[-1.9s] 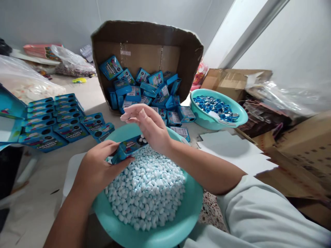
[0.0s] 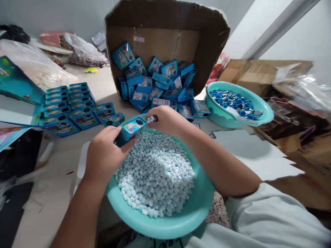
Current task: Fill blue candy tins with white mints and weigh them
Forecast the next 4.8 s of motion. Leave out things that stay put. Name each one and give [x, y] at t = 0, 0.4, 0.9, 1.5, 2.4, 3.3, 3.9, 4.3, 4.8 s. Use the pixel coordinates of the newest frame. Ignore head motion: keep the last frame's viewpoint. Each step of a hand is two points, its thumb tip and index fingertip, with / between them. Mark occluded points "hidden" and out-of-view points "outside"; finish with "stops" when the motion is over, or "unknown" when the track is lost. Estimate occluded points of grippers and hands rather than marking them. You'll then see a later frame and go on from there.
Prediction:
blue candy tin: [131, 131] [137, 135] [130, 132] [130, 129] [81, 121] [95, 143] [96, 144] [95, 143] [78, 138]
handful of white mints: [151, 119] [144, 113] [138, 116] hidden hidden hidden hidden hidden hidden
left hand: [134, 137]/[125, 140] [138, 142]/[130, 143] [136, 137]/[125, 144] [133, 135]/[123, 142] [86, 126]/[77, 125] [91, 160]/[81, 129] [99, 162]/[95, 135] [99, 161]/[96, 136] [90, 148]/[77, 126]
right hand: [147, 126]/[146, 123] [134, 118]/[135, 113] [130, 120]/[134, 117] [138, 111]/[138, 111] [133, 127]/[132, 124] [139, 157]/[138, 150] [139, 157]/[139, 149] stops

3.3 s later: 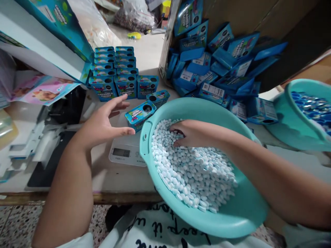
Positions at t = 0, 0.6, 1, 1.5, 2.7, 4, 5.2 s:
blue candy tin: [141, 116] [141, 117] [140, 116] [131, 104] [148, 115] [127, 121] [127, 122]
left hand: [137, 131]/[128, 97] [140, 135]/[139, 107] [140, 135]/[140, 109] [136, 119]/[133, 91] [142, 128]/[164, 123] [131, 134]/[128, 102] [72, 89]/[113, 97]
right hand: [174, 144]/[173, 137] [173, 143]/[173, 136] [175, 143]/[174, 137] [176, 141]/[175, 138] [175, 141]/[173, 137] [172, 140]/[172, 138] [174, 134]/[171, 136]

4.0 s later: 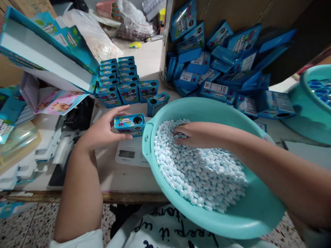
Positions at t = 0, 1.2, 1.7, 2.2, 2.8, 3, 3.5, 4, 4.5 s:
blue candy tin: [130, 125] [129, 126] [129, 126] [129, 126] [129, 126] [129, 126] [129, 126] [129, 126] [130, 137]
left hand: [133, 136]/[130, 107] [81, 100]/[116, 104] [98, 102]/[118, 107] [97, 101]/[114, 107] [101, 101]/[113, 106] [97, 99]/[110, 104] [113, 104]/[115, 109] [116, 105]/[116, 110] [128, 160]/[138, 125]
right hand: [175, 140]/[176, 138] [176, 134]/[174, 136] [169, 118]/[162, 120] [143, 117]/[141, 118] [128, 122]/[126, 115] [141, 117]/[141, 117] [166, 142]/[163, 133] [174, 143]/[177, 147] [173, 143]/[174, 145]

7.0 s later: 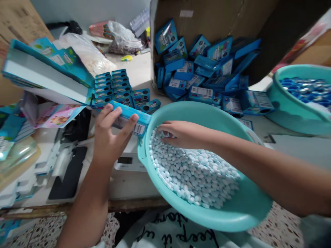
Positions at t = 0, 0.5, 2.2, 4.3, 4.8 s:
blue candy tin: [129, 118] [108, 115] [136, 149] [124, 129] [124, 129]
left hand: [132, 129]/[137, 116] [102, 120]/[101, 98] [142, 154]/[139, 140] [100, 118]/[103, 112] [128, 122]/[129, 125]
right hand: [162, 139]/[158, 136] [160, 132]/[146, 116] [172, 128]/[167, 123] [173, 155]/[171, 155] [166, 147]/[165, 150]

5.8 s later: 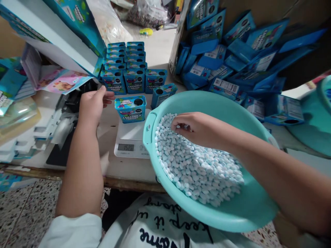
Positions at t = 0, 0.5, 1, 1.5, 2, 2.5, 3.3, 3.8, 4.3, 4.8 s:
left hand: [104, 87]/[112, 95] [104, 85]/[110, 96] [105, 91]/[108, 100] [106, 90]/[109, 97] [108, 92]/[110, 96] [108, 93]/[109, 97] [108, 93]/[109, 95] [108, 93]/[108, 94] [107, 93]/[104, 91] [110, 95]/[107, 94]
right hand: [176, 128]/[175, 134] [180, 127]/[179, 132] [182, 120]/[179, 125] [142, 98]/[130, 87] [172, 148]/[165, 143] [174, 132]/[171, 133] [147, 92]/[146, 102] [146, 92]/[147, 102] [188, 134]/[187, 136] [186, 136]/[181, 133]

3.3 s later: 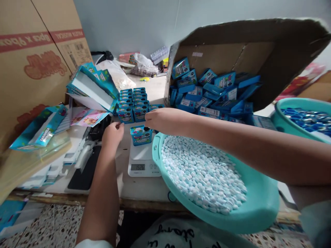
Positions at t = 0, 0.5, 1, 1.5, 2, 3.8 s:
left hand: [123, 124]/[122, 124] [122, 124]/[120, 124] [122, 124]/[118, 122] [124, 125]/[120, 124] [128, 118]/[133, 119] [142, 135]/[145, 123]
right hand: [153, 122]/[153, 128] [154, 123]/[154, 129] [189, 152]/[188, 154] [187, 154]/[183, 151] [181, 120]/[177, 122] [159, 119]/[157, 106]

